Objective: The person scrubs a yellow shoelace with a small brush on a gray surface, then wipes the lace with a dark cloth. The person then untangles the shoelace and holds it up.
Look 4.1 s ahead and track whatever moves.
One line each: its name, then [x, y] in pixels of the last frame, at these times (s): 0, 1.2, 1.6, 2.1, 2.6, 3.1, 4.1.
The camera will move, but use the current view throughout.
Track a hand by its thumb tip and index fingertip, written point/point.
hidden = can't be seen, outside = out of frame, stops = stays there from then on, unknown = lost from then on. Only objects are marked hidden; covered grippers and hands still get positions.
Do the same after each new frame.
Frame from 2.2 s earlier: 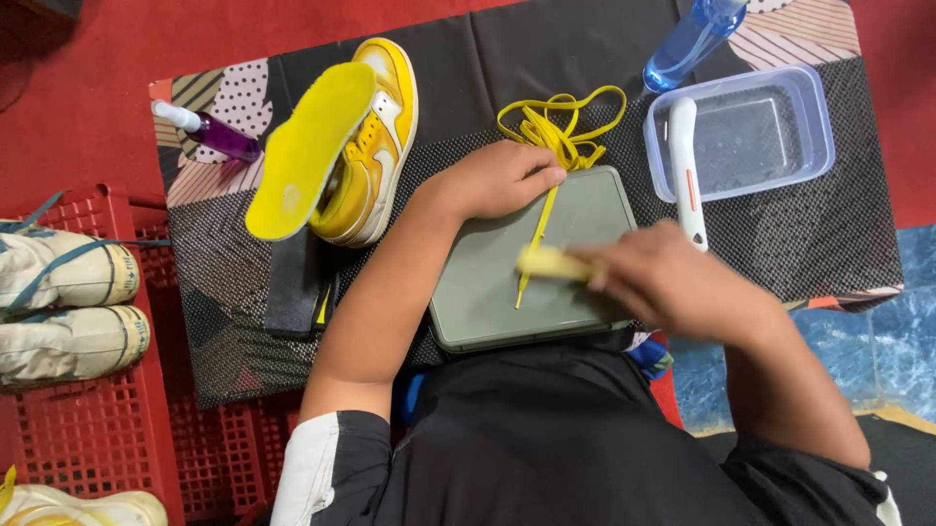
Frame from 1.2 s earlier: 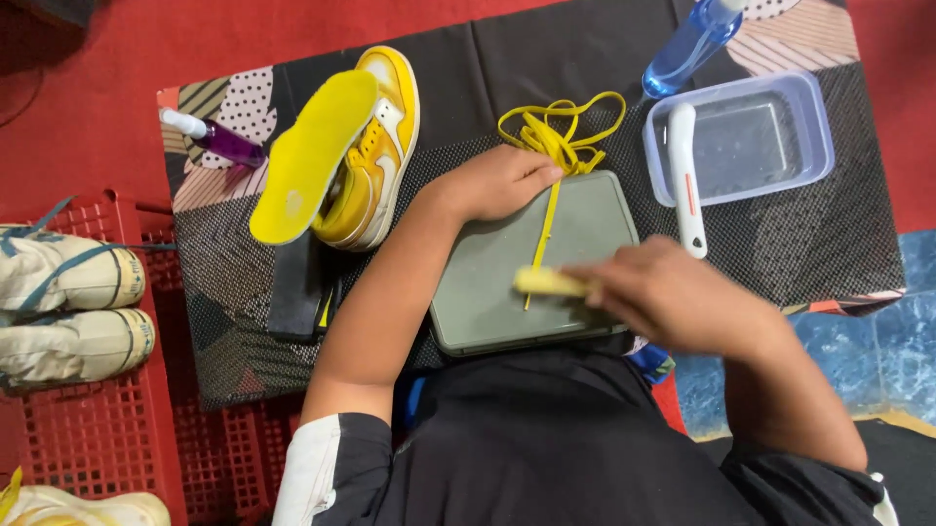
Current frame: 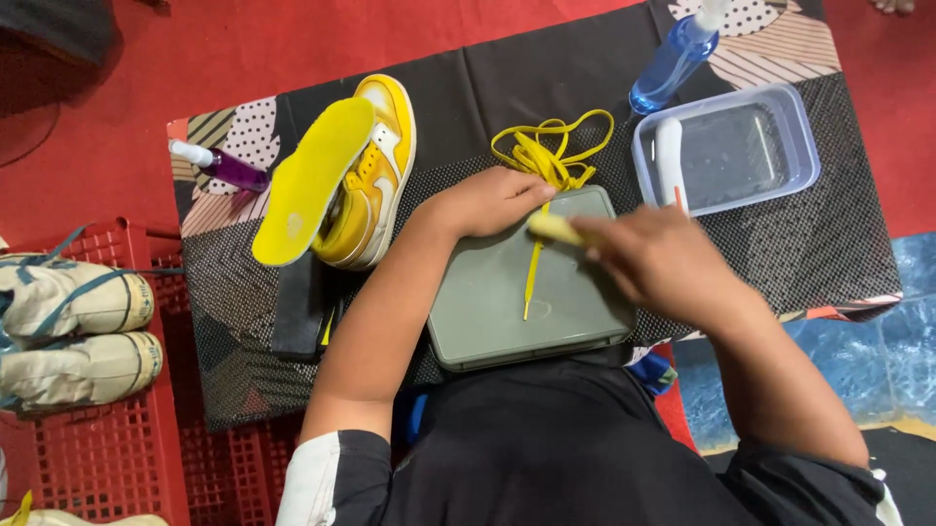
small yellow brush: [563, 231] [550, 284] [554, 253] [553, 248] [544, 303] [567, 238] [554, 284]
left hand: [551, 185]/[543, 214] [552, 188]/[545, 211] [551, 191]/[554, 195] [546, 186]/[537, 208] [541, 185]/[534, 211] [551, 193]/[521, 210] [545, 176]/[541, 207]
right hand: [594, 257]/[581, 230] [581, 300]/[564, 283] [585, 275]/[567, 254] [585, 270]/[565, 245] [575, 314]/[555, 298] [598, 263]/[578, 230] [583, 301]/[557, 276]

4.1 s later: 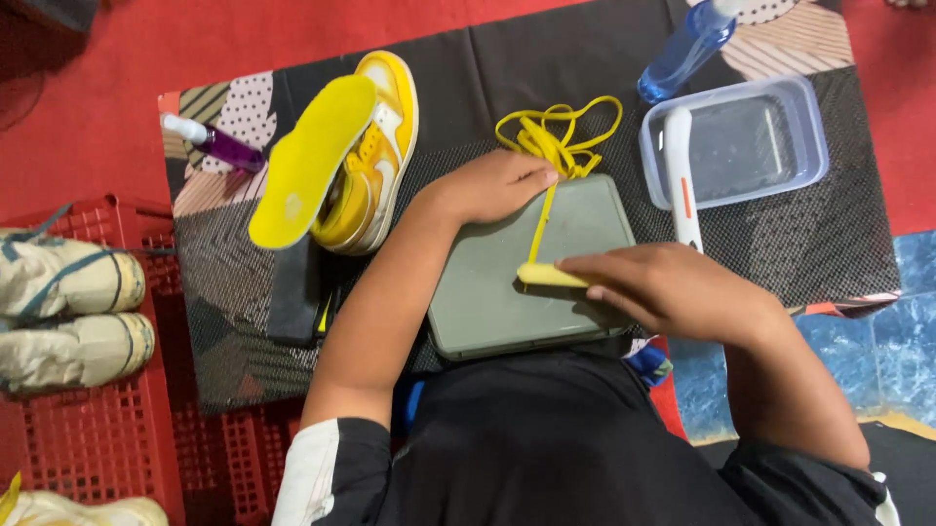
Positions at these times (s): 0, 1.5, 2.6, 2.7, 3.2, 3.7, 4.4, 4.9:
small yellow brush: [559, 276] [556, 286] [558, 260] [570, 219] [576, 227] [574, 251] [579, 220] [565, 256]
left hand: [552, 166]/[547, 198] [553, 171]/[559, 190] [550, 168]/[551, 193] [550, 170]/[557, 188] stops
right hand: [588, 294]/[562, 268] [583, 303]/[561, 279] [588, 278]/[562, 251] [599, 244]/[578, 212] [603, 248]/[579, 218] [597, 268]/[574, 247] [607, 245]/[587, 215] [592, 275]/[568, 253]

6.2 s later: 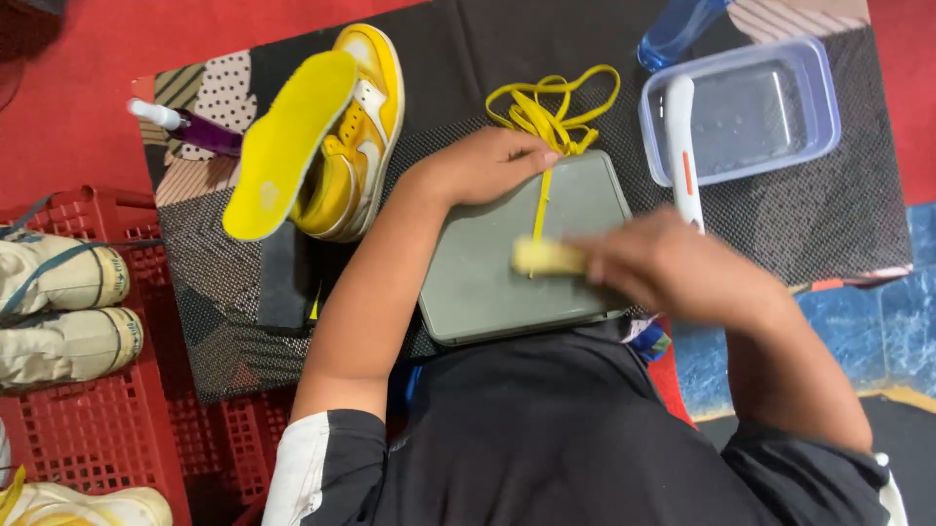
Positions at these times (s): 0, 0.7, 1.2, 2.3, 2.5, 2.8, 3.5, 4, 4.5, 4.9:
small yellow brush: [557, 259] [555, 236] [549, 250] [555, 278] [579, 190] [577, 198] [575, 214] [570, 208] [561, 250] [581, 205]
left hand: [552, 147]/[555, 168] [557, 146]/[568, 150] [553, 148]/[561, 156] [551, 144]/[560, 156] [556, 144]/[567, 156] [551, 152]/[570, 153] [553, 154]/[567, 158] [554, 153]/[539, 184] [550, 151]/[553, 176] [549, 151]/[566, 156]
right hand: [593, 277]/[584, 272] [588, 260]/[575, 242] [578, 265]/[556, 243] [589, 290]/[564, 271] [608, 217]/[584, 177] [614, 224]/[586, 190] [603, 236]/[581, 206] [601, 234]/[580, 202] [599, 267]/[567, 237] [609, 232]/[585, 195]

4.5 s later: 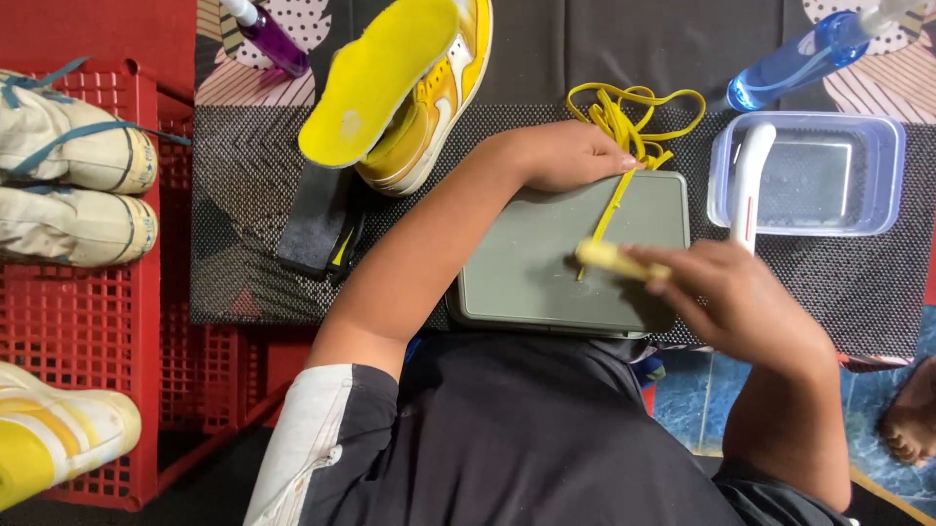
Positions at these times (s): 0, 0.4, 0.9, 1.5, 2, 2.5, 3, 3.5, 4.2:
small yellow brush: [620, 262] [652, 223] [619, 267] [621, 266] [657, 221] [617, 274] [647, 248] [637, 231] [620, 275]
left hand: [633, 162]/[620, 188] [630, 162]/[637, 171] stops
right hand: [655, 288]/[629, 251] [674, 256]/[659, 214] [651, 290]/[619, 257] [652, 290]/[620, 257] [681, 253]/[664, 213] [651, 297]/[620, 264] [678, 274]/[653, 235] [663, 263]/[646, 222] [655, 299]/[622, 265]

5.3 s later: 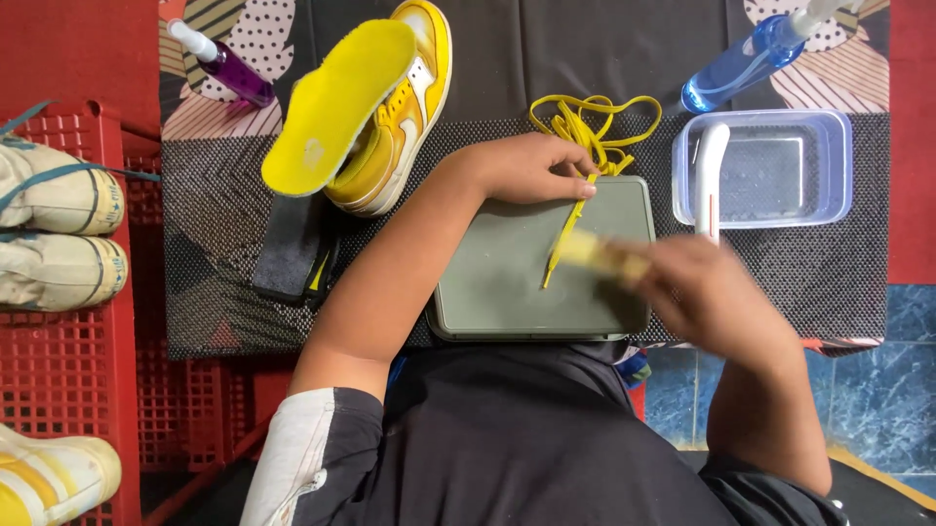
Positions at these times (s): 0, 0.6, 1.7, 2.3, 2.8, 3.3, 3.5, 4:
small yellow brush: [603, 257] [579, 287] [786, 208] [754, 205] [745, 202] [744, 200] [740, 211] [740, 211]
left hand: [590, 191]/[594, 177] [595, 171]/[577, 190] [591, 192]/[596, 189] [550, 270]/[557, 275] [561, 325]/[562, 303] [552, 327]/[548, 323] stops
right hand: [635, 281]/[610, 247] [613, 307]/[580, 276] [784, 231]/[795, 213] [784, 225]/[768, 204] [741, 231]/[747, 221] [737, 233]/[754, 217] [754, 241]/[777, 220] [553, 309]/[551, 296]

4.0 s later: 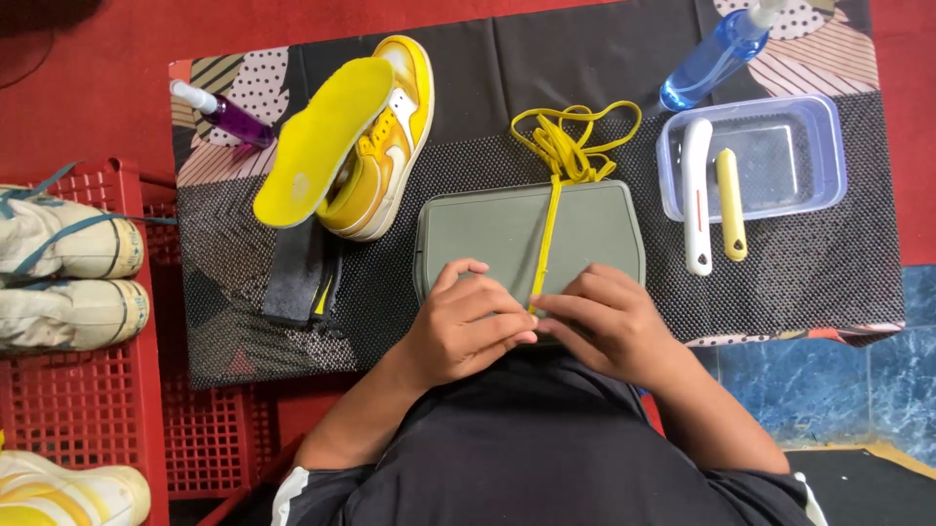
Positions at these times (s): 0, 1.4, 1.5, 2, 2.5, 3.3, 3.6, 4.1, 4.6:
yellow shoelace: [566, 156] [548, 161] stops
dark gray and yellow cloth: [303, 275] [306, 275] [311, 281] [335, 311] [401, 306] [435, 305] [442, 306] [431, 300] [439, 302]
left hand: [533, 333]/[533, 328] [290, 304]/[284, 300] [283, 304]/[283, 299] [320, 335]/[334, 309] [421, 309]/[442, 312] [472, 302]/[482, 309] [464, 308]/[472, 305] [497, 298]/[500, 267] [505, 307]/[505, 301]
right hand: [540, 315]/[536, 303] [526, 272]/[528, 269] [525, 270]/[528, 267] [528, 271]/[530, 269] [533, 275]/[529, 270] [500, 304]/[501, 309] [510, 292]/[515, 293] [506, 282]/[507, 284] [493, 304]/[523, 291]

